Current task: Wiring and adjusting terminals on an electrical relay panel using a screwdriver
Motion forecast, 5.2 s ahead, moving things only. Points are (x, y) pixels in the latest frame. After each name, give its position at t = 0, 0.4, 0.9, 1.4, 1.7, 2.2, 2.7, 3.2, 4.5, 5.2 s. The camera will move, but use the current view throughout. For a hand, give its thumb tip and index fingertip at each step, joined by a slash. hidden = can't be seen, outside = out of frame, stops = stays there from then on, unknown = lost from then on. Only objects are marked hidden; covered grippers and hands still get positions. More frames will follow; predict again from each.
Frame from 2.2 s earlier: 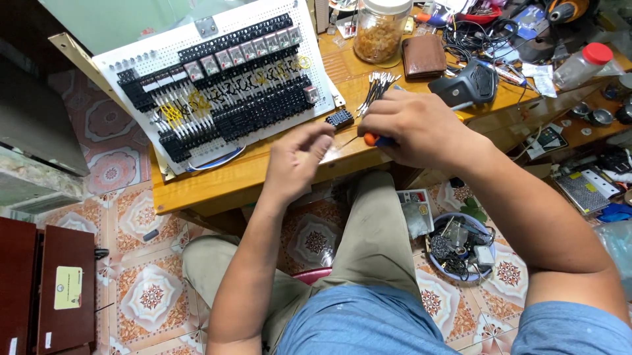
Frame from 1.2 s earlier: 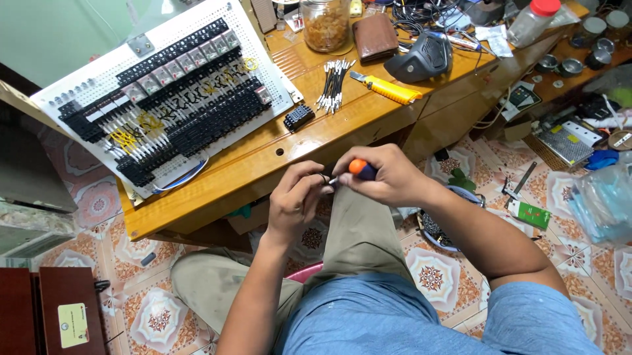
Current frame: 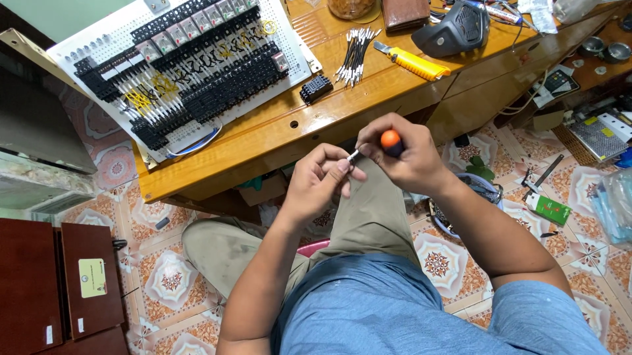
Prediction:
orange and blue screwdriver: (392, 144) (391, 149) (380, 143) (364, 144) (354, 143) (353, 156) (355, 144) (363, 74) (350, 65) (286, 49)
short black jumper wire with white ends: (352, 158) (359, 164) (343, 146) (314, 129) (307, 129) (311, 136) (313, 134) (250, 34) (271, 29) (272, 27)
left hand: (347, 161)/(349, 160) (355, 166)/(356, 161) (340, 149)/(342, 143) (318, 132)/(318, 130) (310, 131)/(311, 129) (312, 135)/(312, 136) (317, 132)/(313, 126) (254, 38)/(253, 29) (268, 34)/(267, 24) (269, 32)/(268, 24)
right hand: (357, 149)/(359, 139) (354, 152)/(357, 145) (349, 146)/(350, 135) (336, 147)/(335, 142) (327, 146)/(326, 142) (328, 156)/(329, 148) (328, 145)/(329, 141) (342, 67)/(342, 68) (339, 46)/(341, 44) (278, 56)/(285, 42)

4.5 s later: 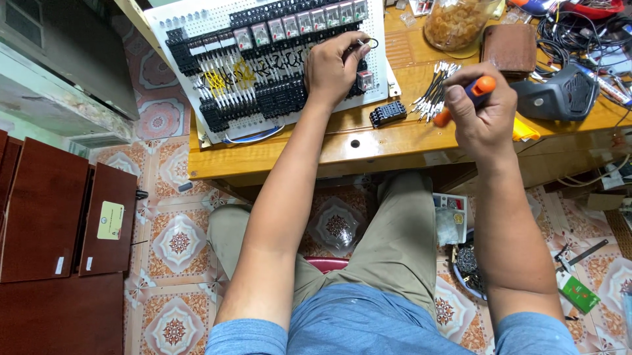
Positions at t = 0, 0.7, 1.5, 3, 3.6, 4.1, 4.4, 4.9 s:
orange and blue screwdriver: (453, 109) (393, 77) (383, 77) (384, 76) (383, 81) (379, 76) (381, 76) (385, 77)
right hand: (451, 88)/(450, 84) (382, 81)/(395, 69) (385, 79)/(384, 66) (383, 76)/(390, 69) (364, 86)/(381, 75) (382, 80)/(380, 68) (379, 76)/(385, 73) (382, 75)/(386, 73)

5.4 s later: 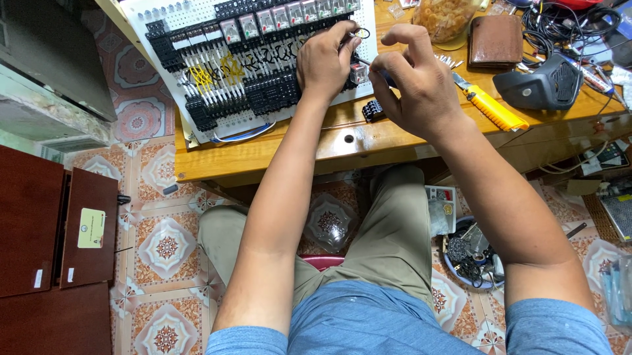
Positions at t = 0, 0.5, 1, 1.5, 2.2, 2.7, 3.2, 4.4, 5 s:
right hand: (375, 68)/(379, 67) (375, 68)/(376, 61) (379, 74)/(379, 58) (368, 74)/(380, 62) (376, 71)/(380, 57) (370, 69)/(380, 59) (377, 64)/(380, 53) (384, 68)/(393, 47) (380, 68)/(392, 44)

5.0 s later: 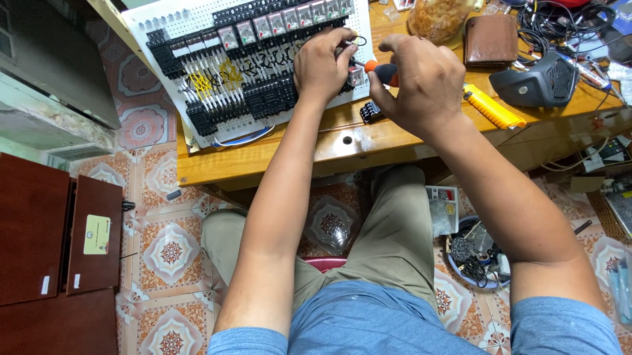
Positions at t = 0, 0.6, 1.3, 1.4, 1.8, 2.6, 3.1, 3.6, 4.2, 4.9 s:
orange and blue screwdriver: (376, 69) (424, 74) (423, 114) (424, 113) (423, 112) (422, 113) (419, 113) (443, 67) (391, 16) (383, 23)
short black jumper wire with white ends: (358, 40) (356, 39) (347, 35) (347, 34) (345, 33) hidden hidden hidden hidden hidden
left hand: (353, 46)/(355, 34) (351, 45)/(352, 33) (348, 39)/(340, 24) (348, 39)/(340, 23) (346, 39)/(343, 25) (345, 33)/(340, 32) (347, 29)/(342, 38) (348, 36)/(343, 42) (343, 34)/(342, 39) (342, 33)/(344, 29)
right hand: (376, 70)/(386, 47) (441, 62)/(454, 62) (440, 99)/(448, 99) (440, 98)/(449, 100) (440, 97)/(449, 100) (436, 99)/(445, 101) (434, 99)/(445, 101) (461, 60)/(469, 61) (387, 10)/(405, 4) (378, 23)/(394, 11)

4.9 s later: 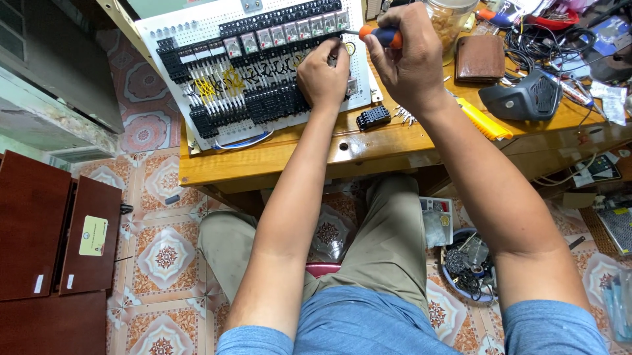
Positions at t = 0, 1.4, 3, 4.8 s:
orange and blue screwdriver: (373, 35) (361, 28) (359, 30) hidden
right hand: (368, 35)/(383, 25) (367, 30)/(366, 20) (367, 27)/(371, 28) unknown

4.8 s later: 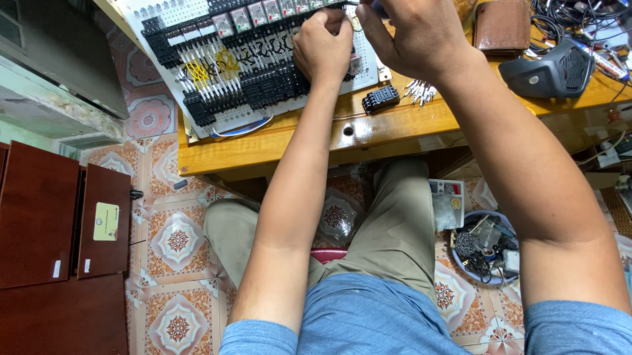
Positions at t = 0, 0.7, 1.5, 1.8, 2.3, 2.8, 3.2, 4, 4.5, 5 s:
orange and blue screwdriver: hidden hidden (366, 2) (367, 3) (366, 3) (435, 33) (437, 91) (428, 90) (428, 90) (455, 101)
left hand: (345, 18)/(347, 15) (344, 12)/(342, 14) (346, 11)/(342, 12) (346, 12)/(342, 12) (346, 13)/(342, 13) (351, 16)/(345, 25) (344, 18)/(344, 27) (344, 27)/(339, 26) (346, 27)/(343, 25) (320, 121)/(322, 118)

